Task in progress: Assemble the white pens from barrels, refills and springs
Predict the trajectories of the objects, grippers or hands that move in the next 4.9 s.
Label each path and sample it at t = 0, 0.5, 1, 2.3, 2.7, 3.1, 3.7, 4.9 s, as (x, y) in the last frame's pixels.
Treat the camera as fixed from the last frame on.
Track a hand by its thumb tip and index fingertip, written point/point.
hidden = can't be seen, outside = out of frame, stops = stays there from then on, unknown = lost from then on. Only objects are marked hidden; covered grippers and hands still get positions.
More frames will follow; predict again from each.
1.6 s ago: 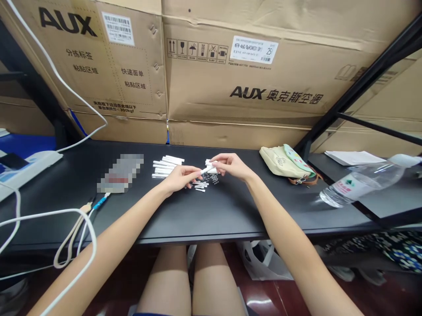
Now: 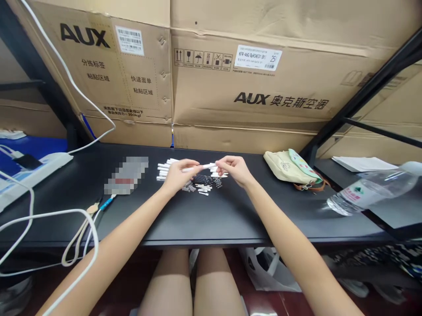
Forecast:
white pen: (201, 167) (193, 167) (192, 167) (196, 156) (200, 154) stops
small white pen plunger: hidden hidden hidden hidden (205, 194) (199, 195) (201, 165) (203, 174)
small translucent clicker piece: hidden hidden hidden hidden (190, 185) (189, 190) (195, 166) (200, 176)
left hand: (202, 167)/(199, 167) (180, 156)/(177, 156) (181, 157)/(177, 154) (180, 157)/(182, 157) (187, 186)/(190, 188) (187, 192)/(188, 195) (199, 166)/(195, 166) (205, 179)/(194, 177)
right hand: (215, 163)/(217, 167) (200, 175)/(199, 175) (199, 176)/(199, 177) (210, 160)/(208, 157) (206, 199)/(206, 201) (200, 201)/(205, 201) (205, 165)/(206, 169) (204, 175)/(203, 173)

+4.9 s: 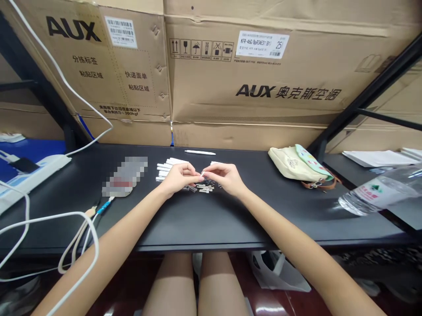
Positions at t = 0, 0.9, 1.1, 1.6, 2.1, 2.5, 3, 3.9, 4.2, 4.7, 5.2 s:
white pen barrel: hidden (168, 180) (169, 180) (195, 172) (201, 179) (199, 174) (201, 177) (201, 173) (198, 171) (196, 171) (190, 168)
small white pen plunger: (203, 175) (208, 168) (208, 168) (214, 163) (205, 169) hidden hidden hidden hidden hidden hidden
small translucent clicker piece: (200, 176) (207, 172) (207, 172) (212, 166) hidden hidden hidden hidden hidden hidden hidden
left hand: (206, 179)/(194, 177) (178, 180)/(176, 179) (174, 185)/(173, 182) (205, 165)/(201, 161) (210, 174)/(208, 172) (204, 166)/(202, 164) (208, 174)/(203, 167) (205, 165)/(199, 162) (202, 163)/(195, 160) (201, 163)/(196, 158) (195, 159)/(190, 152)
right hand: (204, 175)/(204, 174) (209, 167)/(210, 165) (210, 167)/(211, 166) (215, 161)/(216, 160) (211, 172)/(205, 174) (199, 198)/(197, 159) (210, 171)/(208, 166) (209, 169)/(210, 169) (203, 185)/(201, 169) (201, 192)/(194, 170) (206, 171)/(205, 173)

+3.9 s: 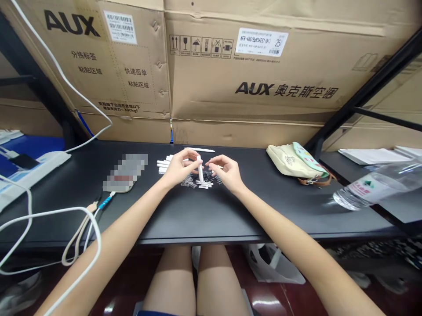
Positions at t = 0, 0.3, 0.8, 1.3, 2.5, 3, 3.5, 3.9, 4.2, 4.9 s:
white pen barrel: (200, 169) (198, 167) (196, 167) (190, 164) (194, 169) (195, 171) (191, 169) (195, 174) (199, 181) (199, 182)
thin black pen refill: hidden hidden hidden (204, 172) (214, 157) (207, 164) (202, 151) (206, 153) (212, 163) (212, 166)
small metal spring: hidden hidden hidden hidden hidden hidden (221, 181) (218, 177) (219, 156) (215, 160)
left hand: (204, 162)/(198, 159) (202, 160)/(195, 156) (201, 159)/(196, 155) (195, 155)/(190, 148) (205, 166)/(204, 164) (206, 170)/(206, 167) (202, 163)/(199, 157) (204, 165)/(203, 156) (210, 174)/(211, 167) (211, 175)/(212, 169)
right hand: (209, 165)/(210, 165) (203, 181)/(200, 165) (201, 188)/(194, 167) (205, 168)/(204, 170) (226, 147)/(223, 151) (212, 158)/(209, 161) (226, 184)/(225, 186) (223, 182)/(217, 180) (223, 154)/(225, 152) (217, 159)/(219, 158)

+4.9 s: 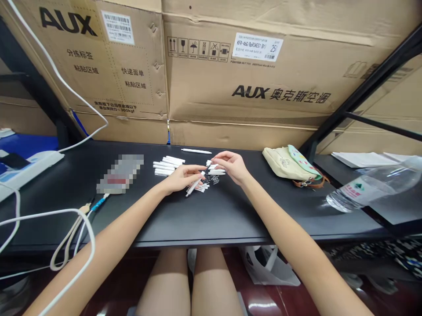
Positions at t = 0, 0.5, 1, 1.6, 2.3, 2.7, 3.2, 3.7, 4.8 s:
white pen barrel: (194, 183) (191, 178) (190, 178) (193, 183) (194, 179) (194, 177) (194, 176) (195, 176) (195, 167)
thin black pen refill: (208, 168) (202, 159) (202, 159) (209, 165) hidden hidden hidden hidden hidden
white tapered pen tip section: hidden (215, 159) (213, 155) (221, 151) (211, 160) (210, 165) (211, 168) (211, 168) (208, 163)
left hand: (207, 176)/(208, 171) (202, 169)/(202, 162) (201, 168)/(201, 162) (206, 175)/(207, 169) (206, 174)/(205, 170) (206, 174)/(206, 171) (206, 175)/(206, 173) (205, 175)/(207, 173) (201, 169)/(197, 166)
right hand: (213, 161)/(215, 160) (213, 157)/(215, 157) (213, 156)/(216, 157) (219, 148)/(222, 153) (207, 162)/(208, 163) (211, 163)/(212, 159) (213, 163)/(219, 171) (215, 163)/(216, 169) (210, 160)/(212, 167)

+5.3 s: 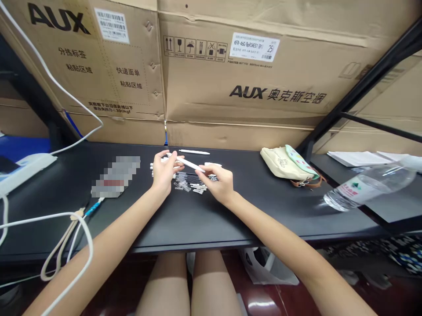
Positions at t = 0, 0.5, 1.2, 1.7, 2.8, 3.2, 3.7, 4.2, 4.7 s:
white pen barrel: (186, 162) (185, 166) (184, 165) (198, 152) (195, 155) stops
white tapered pen tip section: (198, 169) (196, 176) (196, 175) (211, 152) (205, 157) stops
small white pen plunger: hidden hidden hidden hidden (197, 190) (196, 191) (197, 182) (201, 176) (201, 176)
small translucent clicker piece: hidden hidden hidden hidden (184, 184) (181, 187) (188, 178) (196, 177) (197, 178)
left hand: (176, 153)/(170, 151) (179, 154)/(174, 154) (177, 154)/(172, 155) (169, 150)/(169, 151) (182, 188)/(181, 187) (179, 191)/(180, 191) (190, 180)/(189, 182) (198, 180)/(196, 182) (198, 179)/(196, 180)
right hand: (198, 172)/(197, 172) (193, 178)/(193, 180) (195, 177)/(194, 179) (209, 154)/(212, 153) (196, 194)/(199, 194) (199, 194)/(201, 196) (200, 183)/(202, 186) (204, 177)/(206, 180) (205, 177)/(207, 180)

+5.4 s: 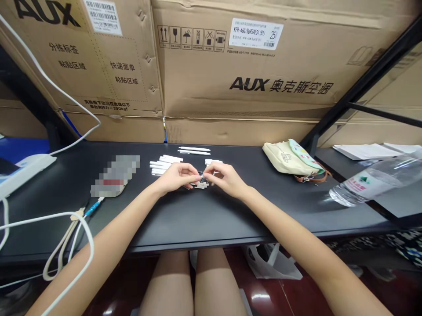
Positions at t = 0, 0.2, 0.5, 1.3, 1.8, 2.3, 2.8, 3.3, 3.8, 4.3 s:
small white pen plunger: (202, 176) (202, 175) (202, 175) (202, 175) (201, 174) (202, 174) (202, 175) (202, 175) (202, 175) (209, 162)
small translucent clicker piece: (200, 177) (201, 178) (200, 177) (200, 177) (201, 177) (201, 177) (201, 177) (201, 177) (201, 178) (207, 163)
white pen barrel: hidden hidden hidden hidden hidden hidden hidden (159, 173) (159, 173) (167, 174)
left hand: (204, 179)/(199, 180) (205, 180)/(199, 180) (205, 180)/(199, 179) (205, 180)/(196, 179) (205, 179)/(196, 178) (205, 178)/(196, 178) (206, 179)/(193, 178) (206, 179)/(194, 178) (206, 178)/(195, 177) (167, 176)/(169, 175)
right hand: (204, 176)/(205, 178) (205, 170)/(201, 174) (204, 172)/(202, 173) (203, 173)/(202, 173) (203, 173)/(202, 173) (203, 173)/(202, 172) (203, 175)/(200, 172) (204, 174)/(201, 172) (203, 176)/(200, 172) (212, 163)/(210, 160)

